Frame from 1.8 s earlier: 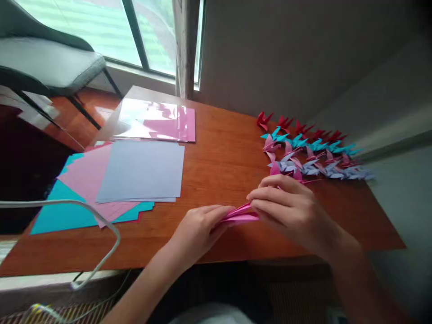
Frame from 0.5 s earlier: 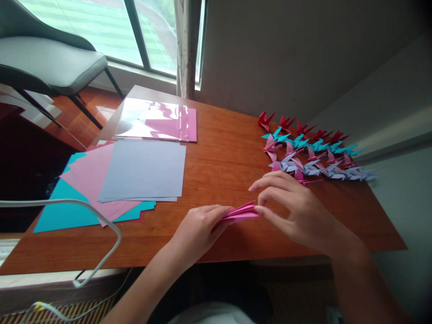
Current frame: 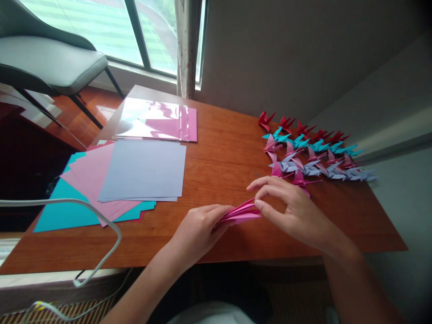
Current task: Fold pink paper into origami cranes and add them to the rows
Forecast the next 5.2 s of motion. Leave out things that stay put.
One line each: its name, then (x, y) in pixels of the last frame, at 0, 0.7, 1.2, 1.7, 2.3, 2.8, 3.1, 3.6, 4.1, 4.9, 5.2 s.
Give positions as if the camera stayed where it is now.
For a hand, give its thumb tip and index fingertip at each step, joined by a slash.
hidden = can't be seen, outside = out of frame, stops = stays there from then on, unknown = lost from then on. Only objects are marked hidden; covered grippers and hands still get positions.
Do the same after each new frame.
partly folded pink origami paper: (242, 212) (240, 211) (226, 203) (228, 206) (229, 210) (227, 208) (226, 204) (224, 202) (223, 208) (222, 212) (222, 213)
left hand: (231, 220)/(238, 215) (231, 219)/(237, 214) (230, 216)/(232, 215) (232, 219)/(233, 226) (234, 220)/(232, 231) (231, 219)/(231, 229) (229, 215)/(234, 218) (224, 205)/(229, 220) (220, 196)/(220, 209) (218, 192)/(211, 215) (218, 188)/(216, 209)
right hand: (257, 202)/(257, 209) (260, 192)/(258, 192) (230, 202)/(228, 206) (229, 203)/(226, 202) (228, 197)/(229, 204) (225, 199)/(228, 205) (236, 197)/(228, 199) (231, 206)/(227, 208) (230, 201)/(229, 216) (229, 203)/(224, 211) (227, 204)/(223, 214)

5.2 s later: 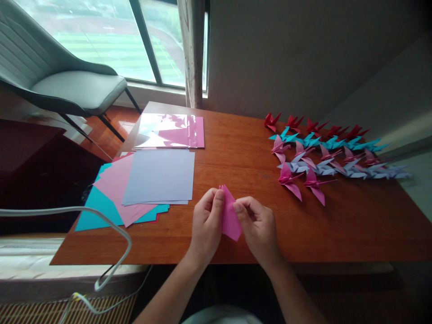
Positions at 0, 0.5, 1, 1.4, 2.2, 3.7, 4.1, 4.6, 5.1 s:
partly folded pink origami paper: (229, 214) (231, 211) (239, 197) (242, 196) (247, 202) (242, 223) (247, 214) (238, 199) (238, 205)
left hand: (224, 191)/(224, 211) (228, 193)/(227, 206) (237, 204)/(239, 209) (237, 212)/(243, 205) (241, 216)/(246, 212) (239, 207)/(239, 213) (248, 221)/(249, 219) (239, 210)/(240, 205) (234, 219)/(243, 206)
right hand: (234, 205)/(231, 215) (235, 205)/(233, 211) (237, 208)/(236, 207) (242, 206)/(239, 200) (247, 212)/(247, 214) (239, 214)/(238, 218) (249, 199)/(247, 204) (252, 206)/(250, 201) (253, 209)/(251, 206)

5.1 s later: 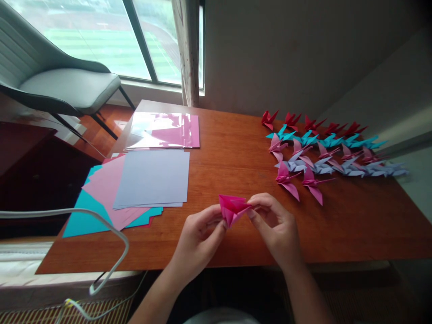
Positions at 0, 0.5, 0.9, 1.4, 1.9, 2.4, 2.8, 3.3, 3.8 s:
partly folded pink origami paper: (233, 208) (240, 230) (240, 225) (236, 222) (233, 213) (230, 213) (228, 208) (234, 218) (237, 223)
left hand: (229, 223)/(238, 209) (228, 227)/(237, 215) (223, 224)/(235, 215) (230, 232)/(236, 224) (230, 224)/(227, 205) (233, 225)/(232, 221) (230, 221)/(229, 216) (235, 224)/(236, 228) (238, 228)/(240, 234)
right hand: (248, 211)/(247, 208) (246, 222)/(244, 214) (245, 222)/(242, 212) (245, 223)/(240, 220) (238, 223)/(237, 224) (236, 220)/(235, 225) (234, 227)/(230, 215) (237, 225)/(236, 220) (243, 224)/(242, 224)

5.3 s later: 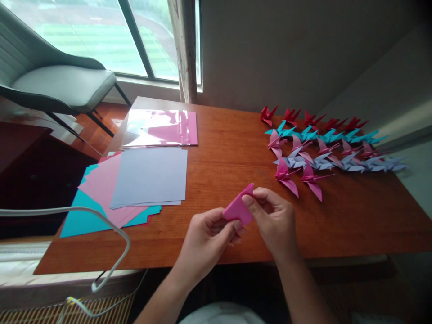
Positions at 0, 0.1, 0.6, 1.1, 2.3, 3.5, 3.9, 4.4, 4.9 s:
partly folded pink origami paper: (238, 207) (238, 206) (232, 195) (227, 199) (228, 205) (243, 206) (231, 201) (229, 207) (233, 207)
left hand: (246, 223)/(244, 228) (245, 221)/(245, 222) (237, 209)/(237, 208) (228, 208)/(234, 202) (224, 202)/(227, 220) (225, 223)/(236, 198) (232, 219)/(240, 195) (240, 213)/(243, 201) (239, 213)/(244, 200)
right hand: (244, 197)/(244, 205) (243, 197)/(241, 203) (245, 206)/(243, 187) (241, 224)/(226, 227) (232, 210)/(231, 216) (262, 185)/(259, 209) (245, 194)/(237, 198) (241, 201)/(235, 187) (243, 201)/(240, 194)

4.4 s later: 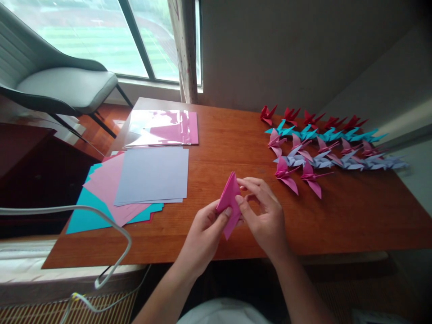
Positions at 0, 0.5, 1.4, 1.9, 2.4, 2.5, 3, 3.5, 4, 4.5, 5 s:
partly folded pink origami paper: (229, 203) (233, 203) (225, 196) (238, 212) (244, 220) (243, 220) (237, 207) (236, 213) (235, 210) (235, 209) (232, 200)
left hand: (240, 209)/(243, 198) (239, 209)/(244, 197) (223, 197)/(228, 197) (238, 206)/(245, 204) (244, 212)/(243, 232) (242, 209)/(243, 230) (233, 205)/(243, 208) (249, 218)/(247, 206) (245, 214)/(246, 208) (229, 207)/(238, 222) (236, 204)/(242, 202)
right hand: (241, 198)/(236, 184) (243, 198)/(241, 191) (239, 219)/(221, 221) (239, 205)/(237, 199) (240, 201)/(239, 203) (240, 200)/(239, 204) (239, 202)/(234, 197) (234, 206)/(227, 202) (236, 201)/(224, 202) (237, 201)/(227, 202) (236, 205)/(231, 203)

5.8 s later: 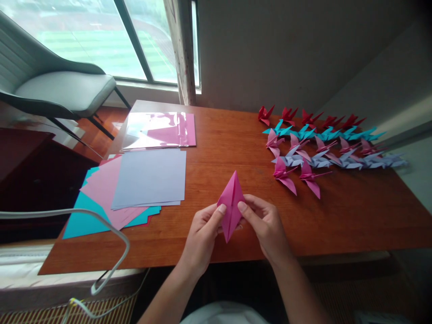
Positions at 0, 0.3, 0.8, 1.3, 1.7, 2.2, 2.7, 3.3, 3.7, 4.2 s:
partly folded pink origami paper: (231, 204) (240, 219) (236, 209) (232, 195) (234, 194) (229, 193) (231, 193) stops
left hand: (229, 205)/(239, 210) (235, 207)/(238, 230) (229, 200)/(226, 214) (218, 193)/(216, 203) (222, 204)/(231, 192) (225, 211)/(232, 204) (229, 207)/(232, 205) (229, 202)/(231, 202) (231, 198)/(231, 201) (231, 198)/(232, 200)
right hand: (238, 203)/(231, 202) (245, 193)/(240, 196) (242, 196)/(241, 196) (248, 189)/(248, 195) (247, 191)/(247, 198) (239, 204)/(228, 201) (241, 208)/(232, 206) (240, 198)/(238, 203) stops

